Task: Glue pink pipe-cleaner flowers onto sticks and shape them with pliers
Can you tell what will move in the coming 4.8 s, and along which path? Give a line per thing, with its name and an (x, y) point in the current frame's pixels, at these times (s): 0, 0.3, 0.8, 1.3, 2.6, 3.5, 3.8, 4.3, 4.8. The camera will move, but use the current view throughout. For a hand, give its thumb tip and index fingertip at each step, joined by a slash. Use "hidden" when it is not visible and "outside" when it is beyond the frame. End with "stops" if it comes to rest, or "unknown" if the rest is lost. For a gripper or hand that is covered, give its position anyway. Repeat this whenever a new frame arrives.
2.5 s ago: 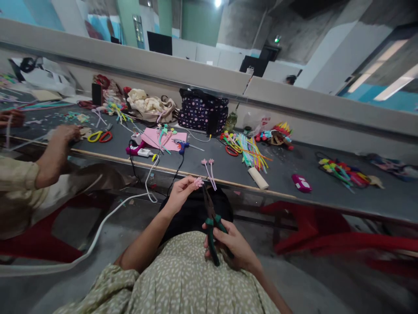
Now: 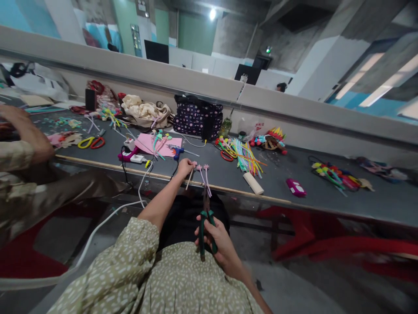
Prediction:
green-handled pliers: (207, 218) (207, 218) (207, 220) (209, 218) (209, 228) stops
pink pipe-cleaner flower on a stick: (200, 169) (200, 169) (199, 169) (199, 162) (196, 180) (195, 183) (196, 185) stops
left hand: (197, 166)/(192, 166) (201, 170)/(199, 174) (200, 171)/(198, 175) (200, 167)/(197, 165) (197, 184)/(197, 182) (195, 183)/(196, 184) stops
right hand: (205, 218)/(199, 218) (205, 219)/(198, 219) (204, 220)/(198, 220) (206, 219)/(201, 219) (209, 233)/(198, 232) stops

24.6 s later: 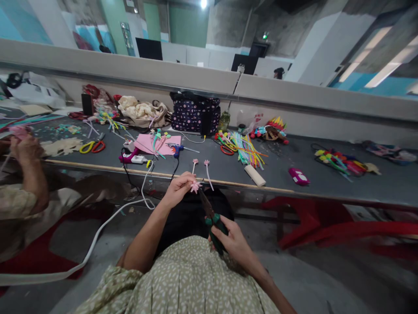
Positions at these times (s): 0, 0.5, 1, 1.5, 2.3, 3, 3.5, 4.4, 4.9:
pink pipe-cleaner flower on a stick: (195, 186) (190, 179) (190, 177) (189, 177) (192, 187) (195, 189) (196, 187) (196, 187) (192, 179)
left hand: (194, 184)/(197, 187) (189, 179)/(190, 182) (190, 179)/(189, 176) (189, 179)/(189, 177) (194, 188)/(194, 184) (196, 189)/(197, 185) (196, 188)/(197, 184) (196, 188)/(197, 184) (192, 182)/(193, 181)

